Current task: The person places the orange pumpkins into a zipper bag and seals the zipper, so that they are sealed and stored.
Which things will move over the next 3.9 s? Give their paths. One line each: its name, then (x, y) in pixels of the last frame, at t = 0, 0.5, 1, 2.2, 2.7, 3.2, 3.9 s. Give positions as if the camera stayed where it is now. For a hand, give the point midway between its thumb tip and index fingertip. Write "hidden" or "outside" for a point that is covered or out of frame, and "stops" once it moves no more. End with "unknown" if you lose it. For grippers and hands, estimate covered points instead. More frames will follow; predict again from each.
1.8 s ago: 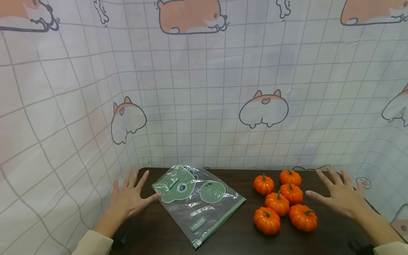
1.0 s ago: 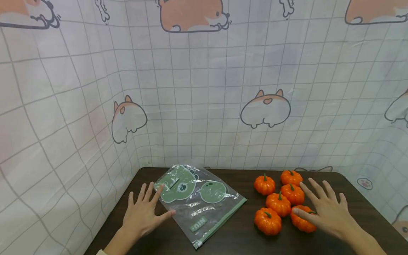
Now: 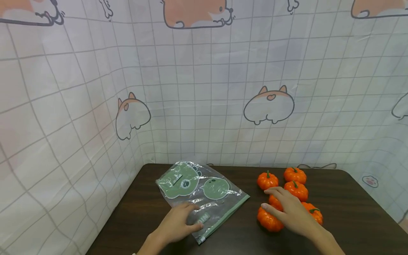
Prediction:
small orange pumpkin: (270, 220) (270, 220) (270, 220) (270, 218) (266, 218) (263, 216) (261, 213)
left hand: (201, 212) (210, 224) (210, 222) (204, 214) (200, 203) (203, 203) (203, 196)
right hand: (260, 195) (248, 194) (248, 192) (260, 210) (257, 213) (254, 211) (253, 208)

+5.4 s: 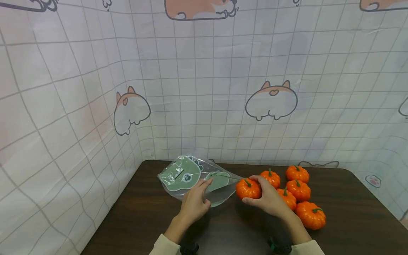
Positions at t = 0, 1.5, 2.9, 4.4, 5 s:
small orange pumpkin: (248, 190) (236, 193) (231, 198) (226, 194) (226, 194)
left hand: (209, 186) (215, 189) stops
right hand: (244, 185) (232, 189) (232, 194) (247, 182) (277, 181)

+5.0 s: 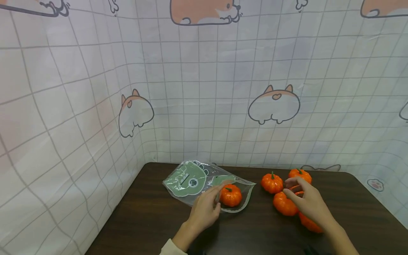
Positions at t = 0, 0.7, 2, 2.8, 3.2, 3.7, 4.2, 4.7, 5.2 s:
small orange pumpkin: (311, 222) (311, 222) (314, 218) (314, 219) (316, 217) (314, 213) (307, 206) (299, 200) (288, 199)
right hand: (280, 183) (295, 196) (310, 210) (310, 211) (312, 210) (309, 206) (302, 200) (294, 195) (283, 192)

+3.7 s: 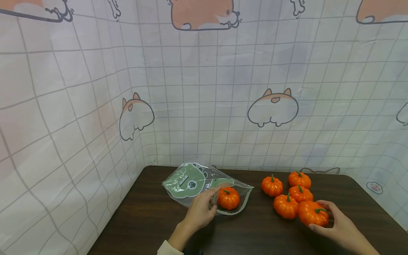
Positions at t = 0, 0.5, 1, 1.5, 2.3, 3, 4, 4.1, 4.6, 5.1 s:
small orange pumpkin: (313, 215) (306, 208) (298, 202) (287, 201) (270, 203) (257, 206) (246, 207) (245, 207) (243, 206) (241, 205)
right hand: (308, 208) (301, 202) (294, 197) (283, 194) (267, 198) (253, 201) (243, 202) (242, 202) (239, 202) (237, 200)

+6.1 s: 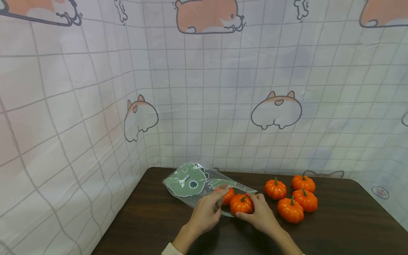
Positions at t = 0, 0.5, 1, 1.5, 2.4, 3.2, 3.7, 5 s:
small orange pumpkin: (224, 196) (222, 194) (221, 194) (219, 192) (216, 190) (212, 188) stops
small orange pumpkin: (241, 205) (240, 203) (239, 201) (238, 199) (236, 198) (232, 196) stops
right hand: (239, 200) (240, 200) (241, 199) (242, 199) (239, 199) (238, 201) (251, 201) (293, 202)

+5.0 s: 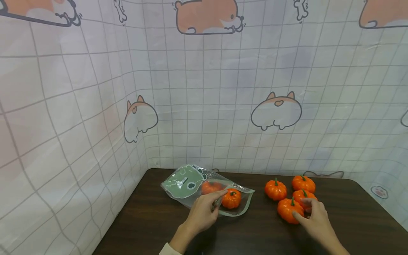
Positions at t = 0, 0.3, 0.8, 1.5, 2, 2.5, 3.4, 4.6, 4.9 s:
small orange pumpkin: (290, 210) (290, 210) (290, 210) (290, 210) (291, 210) (290, 210) (289, 204) (278, 188) (274, 189)
right hand: (293, 202) (294, 202) (291, 203) (290, 206) (289, 207) (290, 207) (290, 200) (279, 184) (275, 185)

